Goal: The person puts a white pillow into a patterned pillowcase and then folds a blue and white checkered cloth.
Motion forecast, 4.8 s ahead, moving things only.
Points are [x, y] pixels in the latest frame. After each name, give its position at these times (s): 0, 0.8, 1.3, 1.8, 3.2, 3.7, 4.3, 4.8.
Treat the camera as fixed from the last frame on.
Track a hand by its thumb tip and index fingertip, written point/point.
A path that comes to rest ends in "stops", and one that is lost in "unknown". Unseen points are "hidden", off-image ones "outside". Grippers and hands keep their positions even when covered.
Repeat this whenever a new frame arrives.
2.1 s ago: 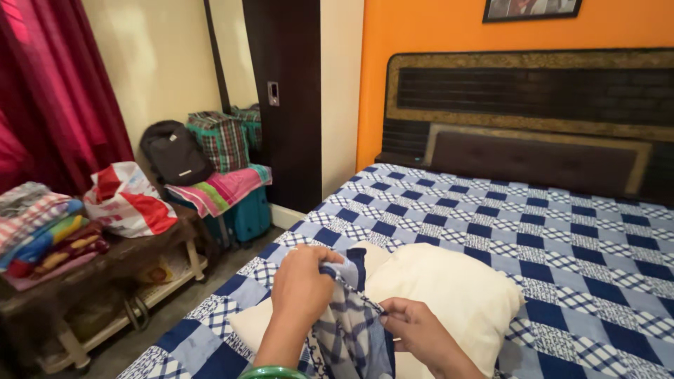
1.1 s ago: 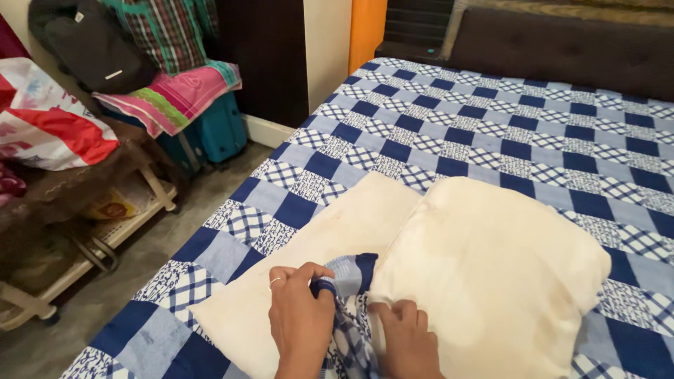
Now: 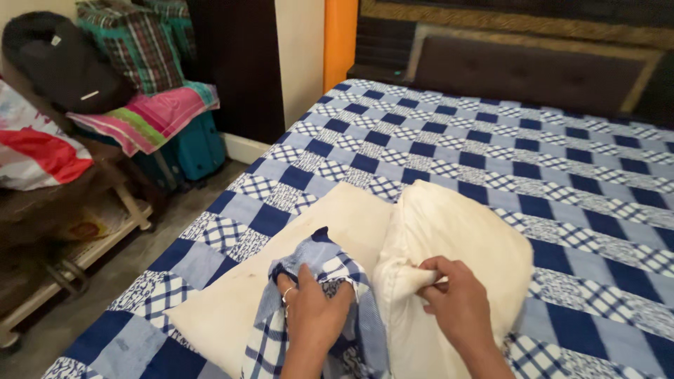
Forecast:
white pillow: [453, 268] [543, 361] outside [512, 345] outside outside outside outside
blue and white patterned pillowcase: [321, 305] [445, 331] [560, 330] [529, 285] outside outside hidden outside
left hand: [348, 283]/[297, 264] [477, 302]/[437, 271] [569, 321]/[523, 317] [558, 320]/[531, 308] outside/[540, 352] outside outside outside
right hand: [418, 286]/[421, 270] outside/[581, 353] outside [519, 335]/[546, 331] outside unknown

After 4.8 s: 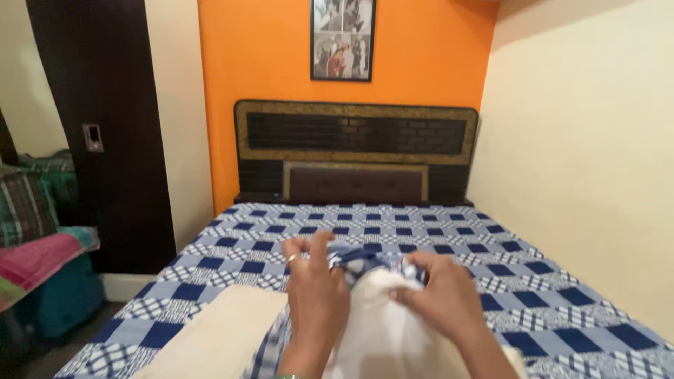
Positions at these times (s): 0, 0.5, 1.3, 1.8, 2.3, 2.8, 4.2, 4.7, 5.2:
white pillow: [384, 332] [397, 326] outside outside [407, 362] [403, 338] [402, 374] [392, 364] [409, 340]
blue and white patterned pillowcase: [363, 261] [392, 283] [406, 309] [388, 306] [386, 288] [378, 282] [349, 320] [355, 318] [366, 306]
left hand: [335, 271]/[327, 236] [363, 300]/[356, 286] [319, 364]/[321, 344] outside outside outside/[324, 353] [387, 342]/[370, 331] [336, 363]/[323, 338] [367, 353]/[327, 332]
right hand: [389, 294]/[401, 264] [402, 307]/[420, 302] [451, 301]/[458, 296] [459, 286]/[469, 288] [457, 277]/[465, 277] [436, 294]/[446, 268] [395, 356]/[389, 335] [390, 336]/[393, 327] [410, 298]/[411, 291]

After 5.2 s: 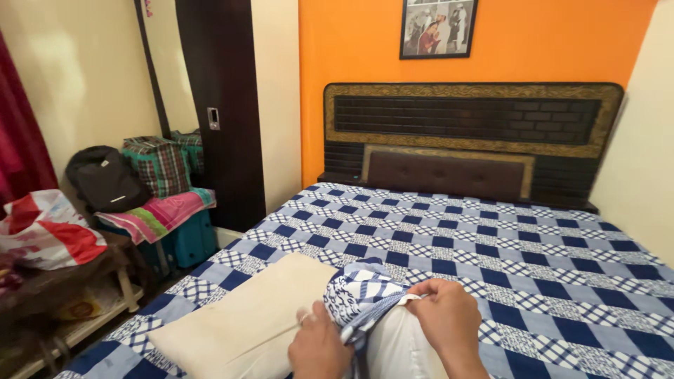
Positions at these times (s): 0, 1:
white pillow: [398, 347] [355, 340]
blue and white patterned pillowcase: [360, 297] [296, 270]
left hand: [353, 345]/[319, 312] [274, 266]/[264, 234]
right hand: [408, 302]/[413, 295] [376, 320]/[384, 314]

